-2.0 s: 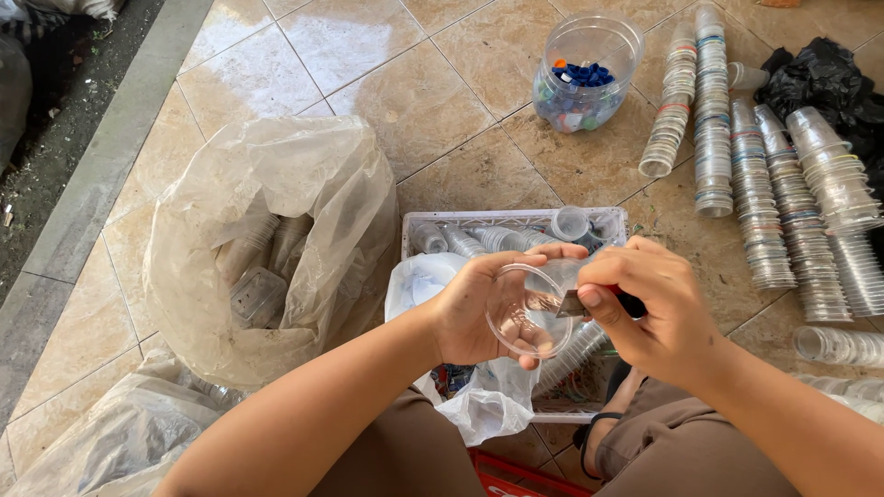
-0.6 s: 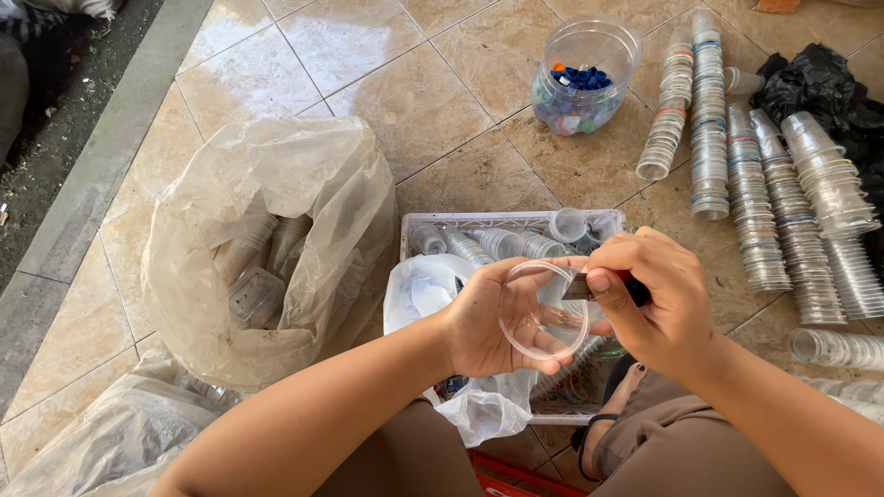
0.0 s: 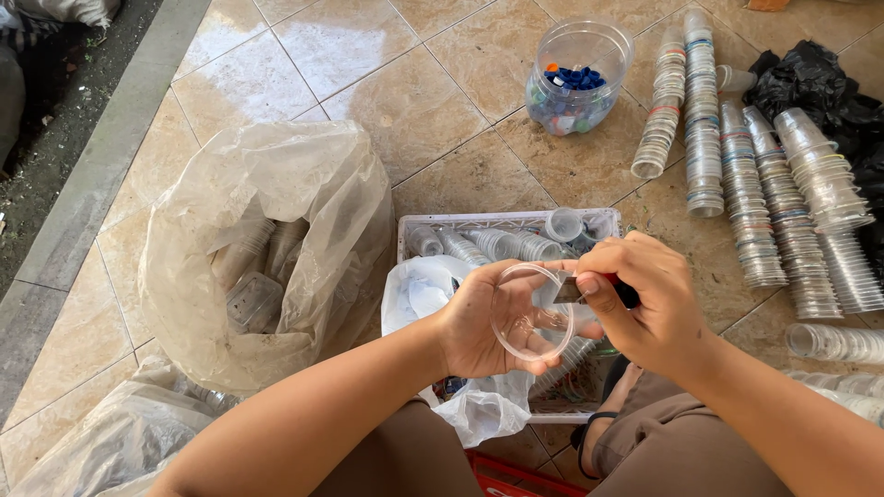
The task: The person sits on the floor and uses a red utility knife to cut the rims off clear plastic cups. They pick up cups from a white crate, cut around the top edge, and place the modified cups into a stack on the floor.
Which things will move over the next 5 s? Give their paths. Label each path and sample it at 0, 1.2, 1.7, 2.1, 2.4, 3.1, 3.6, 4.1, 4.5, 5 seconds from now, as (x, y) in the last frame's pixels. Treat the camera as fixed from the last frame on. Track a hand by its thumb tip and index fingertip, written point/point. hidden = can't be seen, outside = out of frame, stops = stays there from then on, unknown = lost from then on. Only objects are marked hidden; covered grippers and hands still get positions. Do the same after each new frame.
clear plastic cup: (533, 311) (534, 313) (534, 313) (532, 311) (501, 320) (510, 307) (508, 301) (504, 292) (523, 283) (538, 278)
red utility knife: (610, 286) (605, 289) (611, 296) (610, 298) (588, 325) (601, 326) (597, 322) (596, 321) (608, 270) (637, 327)
left hand: (534, 263)/(579, 266) (534, 267)/(577, 269) (534, 266)/(580, 267) (527, 263)/(568, 261) (508, 276)/(550, 276) (519, 264)/(568, 252) (515, 257)/(564, 240) (508, 257)/(556, 231) (514, 246)/(562, 224) (532, 230)/(555, 207)
right hand: (581, 271)/(571, 281) (580, 269)/(568, 279) (578, 277)/(565, 284) (583, 288)/(569, 279) (566, 311)/(574, 310) (577, 308)/(583, 315) (573, 308)/(565, 308) (568, 311)/(567, 313) (612, 265)/(595, 266) (589, 292)/(588, 272)

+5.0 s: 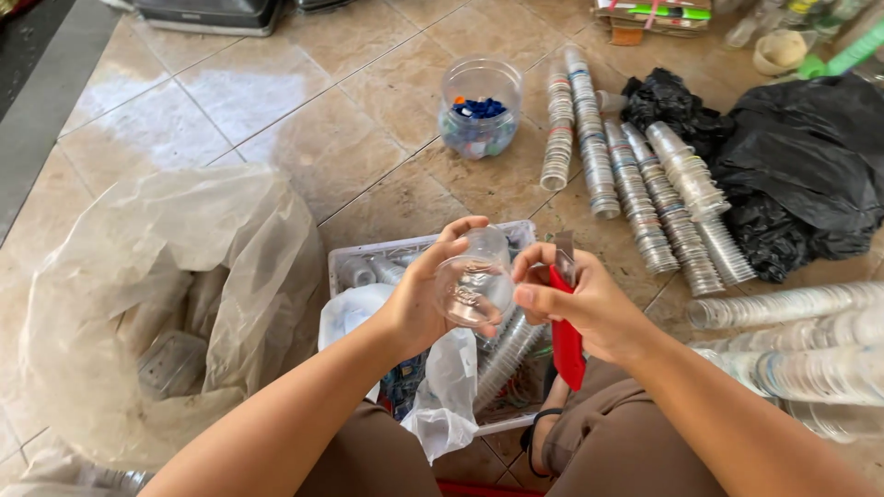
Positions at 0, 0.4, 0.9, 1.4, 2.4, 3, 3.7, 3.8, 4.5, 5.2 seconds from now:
clear plastic cup: (475, 283) (467, 259) (481, 275) (473, 266) (470, 263) (505, 274) (497, 284) (498, 282) (499, 269) (489, 268)
red utility knife: (565, 315) (570, 312) (563, 294) (550, 298) (553, 306) (591, 295) (589, 297) (590, 296) (589, 291) (584, 272)
left hand: (464, 239)/(483, 217) (447, 222)/(463, 204) (466, 231)/(470, 202) (448, 222)/(464, 201) (441, 220)/(460, 201) (459, 258)/(494, 233) (526, 329)/(513, 228) (528, 329)/(514, 228) (526, 313)/(501, 225) (500, 311)/(489, 223)
right hand: (520, 288)/(518, 272) (526, 273)/(526, 289) (514, 263)/(516, 258) (520, 232)/(522, 244) (510, 291)/(518, 290) (545, 262)/(548, 261) (537, 260)/(539, 260) (538, 258)/(540, 258) (546, 247)/(535, 240) (580, 203)/(563, 203)

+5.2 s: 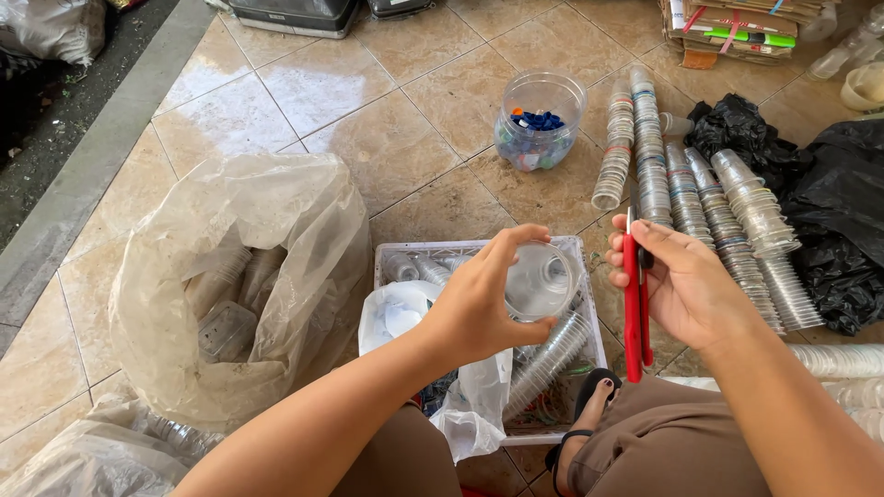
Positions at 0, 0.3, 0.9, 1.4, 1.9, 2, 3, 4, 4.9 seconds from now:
clear plastic cup: (539, 282) (544, 279) (559, 300) (559, 301) (560, 301) (560, 303) (562, 308) (552, 290) (546, 291)
red utility knife: (634, 297) (611, 276) (602, 280) (596, 274) (596, 272) (596, 272) (603, 279) (601, 270) (601, 268)
left hand: (545, 326)/(543, 236) (538, 321)/(539, 215) (528, 341)/(561, 241) (535, 338)/(564, 251) (536, 337)/(566, 252) (540, 340)/(567, 252) (539, 341)/(564, 258) (536, 331)/(553, 247) (551, 332)/(540, 251)
right hand: (638, 226)/(619, 224) (611, 243)/(582, 252) (605, 240)/(600, 286) (605, 237)/(596, 283) (610, 235)/(601, 281) (610, 234)/(601, 282) (605, 242)/(606, 242) (597, 238)/(597, 235) (601, 235)/(603, 234)

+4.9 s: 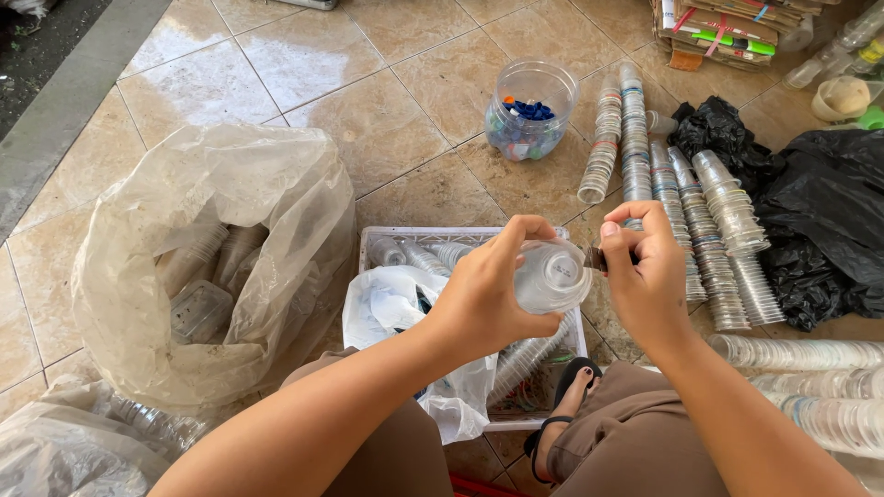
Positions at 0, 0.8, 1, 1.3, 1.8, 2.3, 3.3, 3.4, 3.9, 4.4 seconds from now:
left hand: (555, 319)/(549, 237) (570, 315)/(545, 240) (571, 312)/(542, 236) (573, 308)/(543, 233) (573, 305)/(557, 233) (576, 303)/(553, 236) (571, 300)/(544, 234) (574, 302)/(547, 236) (577, 309)/(551, 244) (580, 317)/(558, 247)
right hand: (608, 225)/(608, 224) (603, 222)/(602, 222) (605, 223)/(603, 222) (600, 224)/(598, 222) (599, 224)/(597, 222) (600, 226)/(598, 226) (607, 221)/(603, 220) (604, 220)/(601, 219) (601, 217)/(598, 217) (594, 226)/(590, 224)

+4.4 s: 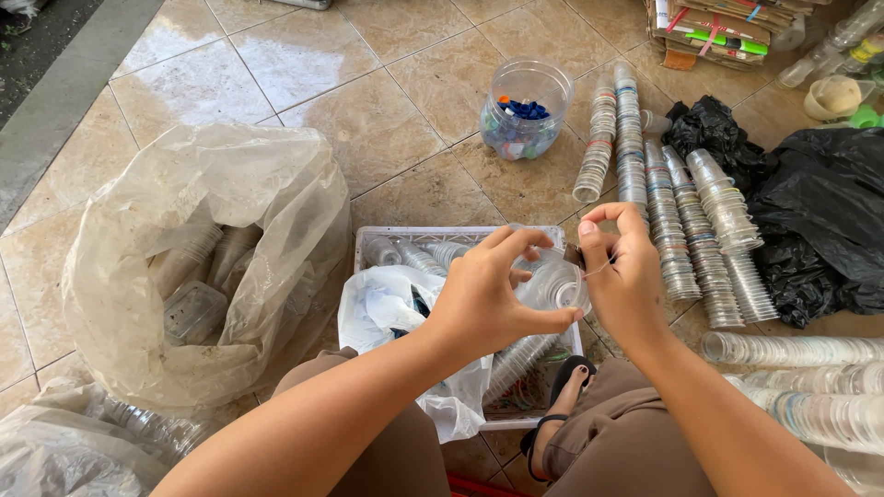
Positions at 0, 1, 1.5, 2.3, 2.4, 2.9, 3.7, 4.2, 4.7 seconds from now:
clear plastic cup: (551, 289) (553, 293) (548, 285) (545, 284) (547, 283) (543, 280) (538, 270) (521, 262) (518, 270)
red utility knife: (587, 258) (579, 266) (579, 263) (579, 267) (579, 267) (577, 262) (591, 255) (587, 304) (590, 295)
left hand: (576, 317)/(553, 247) (567, 316)/(549, 251) (566, 313)/(546, 249) (564, 312)/(542, 249) (566, 312)/(541, 249) (564, 309)/(535, 248) (557, 296)/(525, 239) (544, 292)/(511, 229) (541, 307)/(533, 223)
right hand: (589, 226)/(585, 224) (588, 235)/(583, 231) (590, 236)/(589, 230) (589, 238)/(588, 234) (591, 238)/(588, 234) (588, 233)/(588, 229) (606, 216)/(591, 222) (548, 267)/(551, 258) (553, 262)/(554, 259)

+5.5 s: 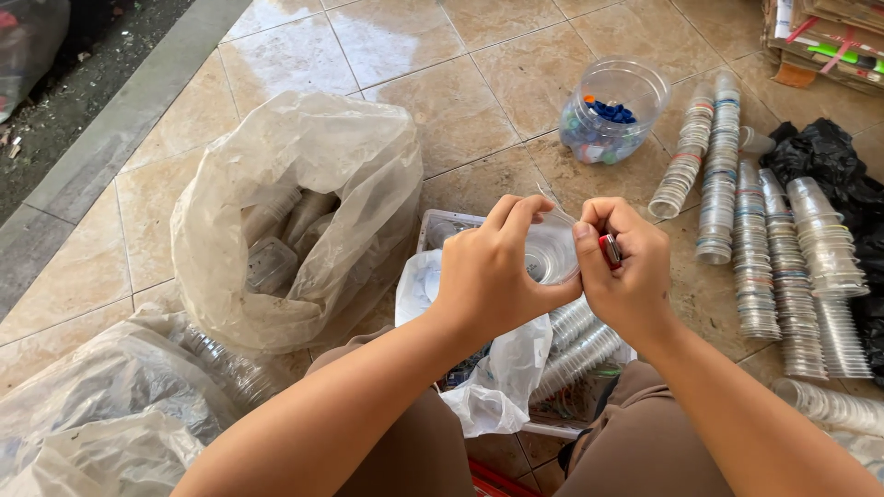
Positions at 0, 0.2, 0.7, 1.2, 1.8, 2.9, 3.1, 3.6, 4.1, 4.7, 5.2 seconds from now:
clear plastic cup: (547, 251) (526, 229) (538, 249) (554, 262) (577, 266) (635, 237) (619, 230) (566, 192) (566, 207) (599, 251) (532, 205)
red utility knife: (609, 250) (605, 268) (605, 274) (617, 286) (633, 302) (679, 313) (663, 308) (632, 299) (645, 308) (677, 303) (625, 320)
left hand: (579, 273)/(546, 207) (555, 251)/(517, 189) (555, 265)/(544, 203) (572, 285)/(560, 219) (599, 295)/(584, 224) (654, 262)/(633, 200) (638, 252)/(613, 190) (587, 218)/(561, 157) (587, 235)/(570, 169) (606, 279)/(610, 211) (555, 228)/(521, 182)
right hand: (583, 219)/(579, 235) (593, 220)/(590, 232) (572, 228)/(574, 228) (587, 233)/(585, 238) (617, 243)/(610, 251) (671, 246)/(663, 259) (651, 241)/(643, 257) (617, 228)/(617, 233) (616, 248)/(606, 232) (635, 247)/(633, 260) (582, 278)/(584, 302)

